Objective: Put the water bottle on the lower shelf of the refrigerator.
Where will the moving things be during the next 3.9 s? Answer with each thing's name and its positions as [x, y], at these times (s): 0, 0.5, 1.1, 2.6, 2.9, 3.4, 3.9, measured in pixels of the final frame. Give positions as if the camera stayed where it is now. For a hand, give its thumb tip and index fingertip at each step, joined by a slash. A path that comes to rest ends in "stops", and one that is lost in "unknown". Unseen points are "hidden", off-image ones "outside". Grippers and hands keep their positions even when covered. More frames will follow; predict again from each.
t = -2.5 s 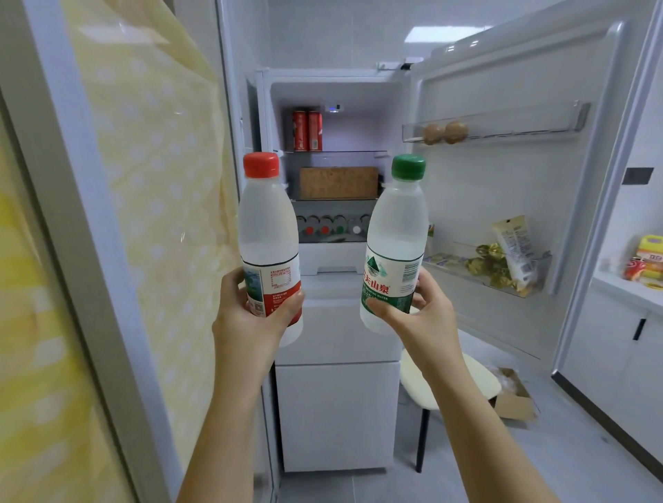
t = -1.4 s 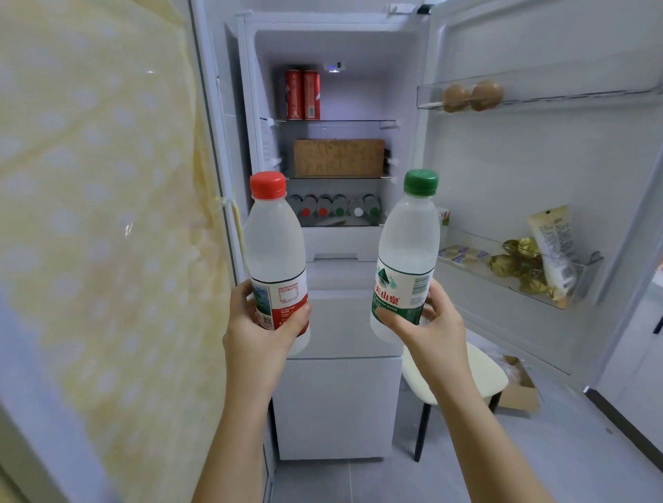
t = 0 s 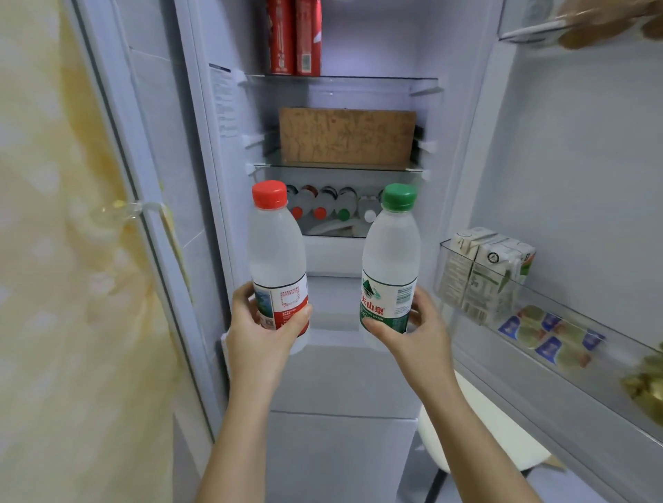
red-capped water bottle: [279, 268] [282, 233] [308, 252] stops
green-capped water bottle: [391, 269] [359, 233] [358, 253] [355, 251] [355, 249] [370, 178] [377, 195]
left hand: [307, 311]/[267, 284] [300, 262]/[275, 242] [320, 276]/[303, 260] [325, 211]/[322, 214] stops
right hand: [366, 324]/[390, 285] [339, 271]/[362, 248] [344, 283]/[363, 265] [351, 220]/[364, 223] [360, 224]/[368, 231] [378, 174]/[383, 170] [381, 215]/[387, 196]

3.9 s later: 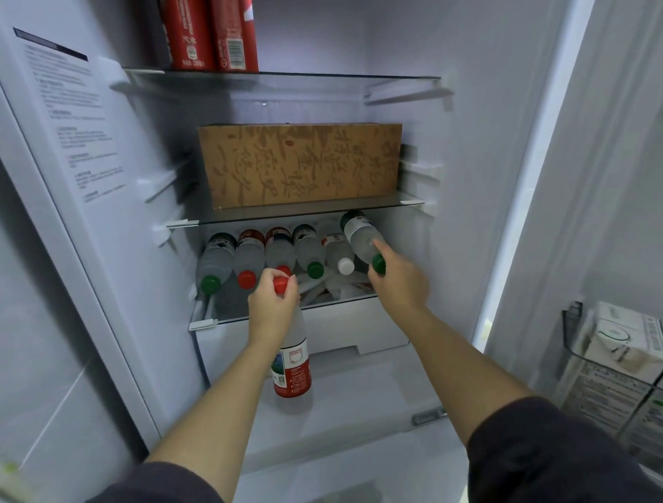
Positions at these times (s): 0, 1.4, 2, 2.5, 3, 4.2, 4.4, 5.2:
red-capped water bottle: [289, 341] [289, 340] [312, 299] [349, 241] [334, 240] [321, 226] stops
left hand: [292, 277]/[289, 279] [296, 277]/[291, 285] [323, 242]/[300, 233] [359, 262]/[356, 246] [334, 264]/[343, 235] [361, 264]/[372, 240] [366, 267]/[372, 237] outside/[443, 451]
right hand: [373, 265]/[375, 237] [364, 289]/[377, 261] [373, 323]/[372, 283] [379, 327]/[372, 284] [378, 334]/[372, 285] [374, 336]/[372, 284] [375, 331]/[372, 284] outside/[534, 492]

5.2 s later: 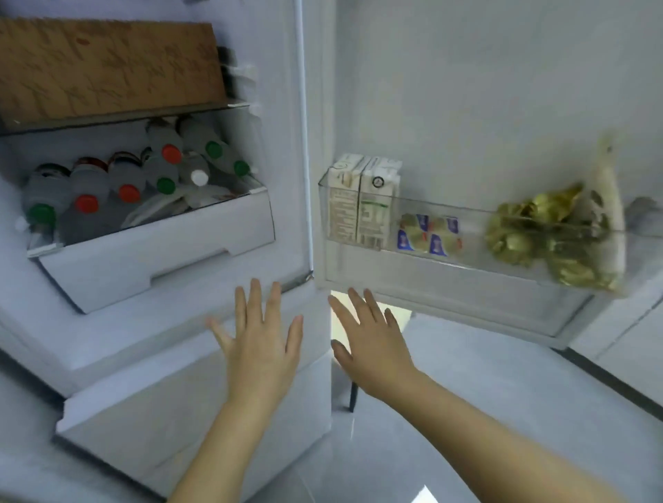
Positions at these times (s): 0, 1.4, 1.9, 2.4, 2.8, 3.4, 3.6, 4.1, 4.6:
left hand: [296, 316]/[276, 284] outside unknown

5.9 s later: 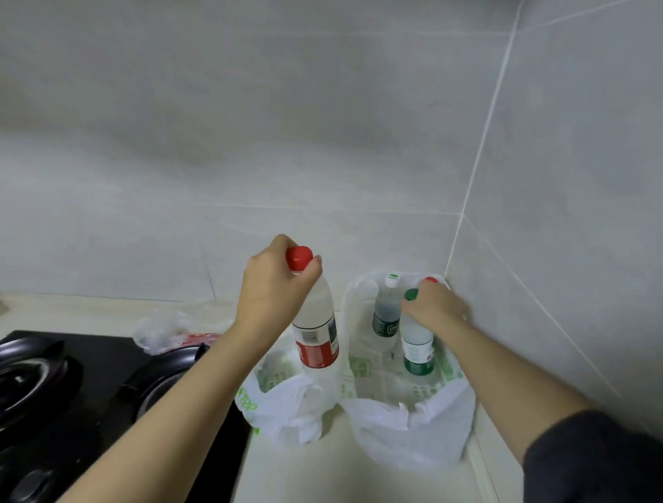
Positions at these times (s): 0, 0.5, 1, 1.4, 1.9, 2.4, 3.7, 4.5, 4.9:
red-capped water bottle: [314, 319] [153, 440] outside outside outside outside outside outside hidden
green-capped water bottle: [416, 336] [257, 352] outside outside [223, 502] [245, 478] [230, 422] [104, 436] outside
left hand: [316, 254]/[299, 259] [142, 345]/[115, 358] outside outside outside outside outside outside unknown
right hand: [403, 295]/[417, 298] [251, 298]/[271, 301] [207, 465]/[226, 457] [206, 471]/[223, 462] outside/[222, 439] outside/[259, 462] outside/[227, 457] outside/[104, 486] unknown

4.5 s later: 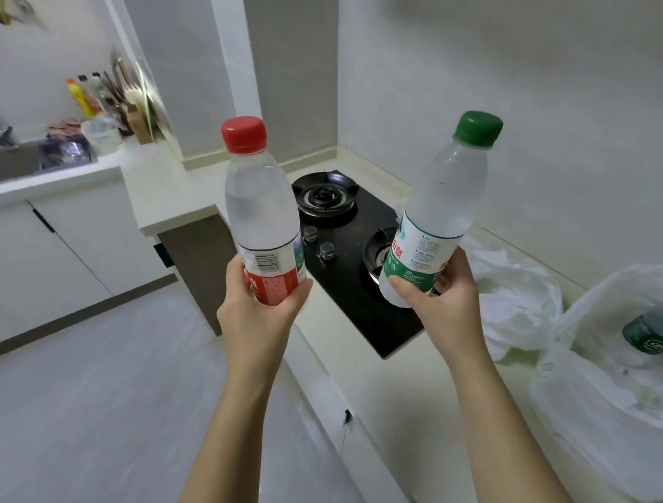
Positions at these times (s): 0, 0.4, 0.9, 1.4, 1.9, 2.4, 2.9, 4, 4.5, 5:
red-capped water bottle: [264, 220] [49, 237] outside hidden hidden hidden hidden hidden hidden hidden
green-capped water bottle: [437, 215] [276, 195] [23, 215] outside outside hidden hidden hidden hidden hidden
left hand: [310, 282]/[258, 245] [125, 293]/[58, 269] outside outside unknown
right hand: [391, 282]/[422, 241] [242, 273]/[273, 223] [6, 314]/[50, 238] outside outside unknown

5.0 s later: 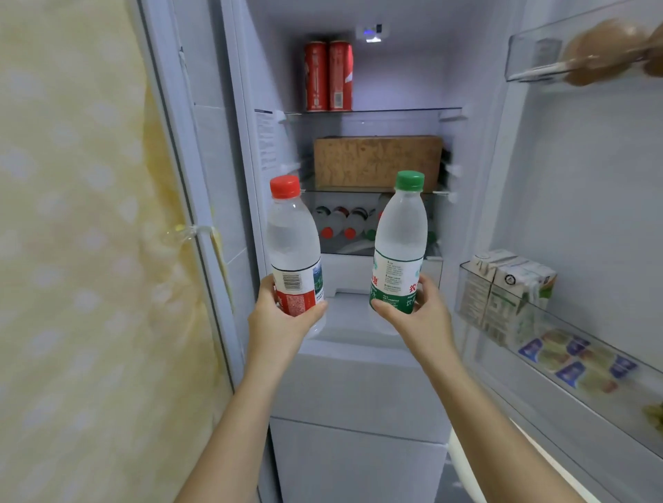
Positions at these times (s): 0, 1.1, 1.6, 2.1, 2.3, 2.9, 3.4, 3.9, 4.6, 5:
red-capped water bottle: [295, 256] [330, 272] [330, 268] [328, 260] [322, 208] [341, 211] stops
green-capped water bottle: [399, 252] [375, 273] [368, 268] [369, 269] [369, 271] [369, 271] [368, 270] [366, 270] [356, 203] [358, 207]
left hand: [325, 304]/[291, 278] [340, 299]/[325, 282] [335, 276]/[319, 261] [338, 238]/[331, 235] [325, 191]/[321, 182] [339, 227]/[346, 216] [337, 227]/[343, 213] [343, 224]/[344, 209] stops
right hand: [374, 304]/[398, 274] [357, 301]/[377, 285] [365, 266]/[385, 251] [364, 238]/[368, 238] [364, 237]/[368, 238] [363, 238]/[368, 238] [363, 238]/[366, 239] [361, 246]/[374, 248] [365, 193]/[366, 192] [355, 219]/[360, 211]

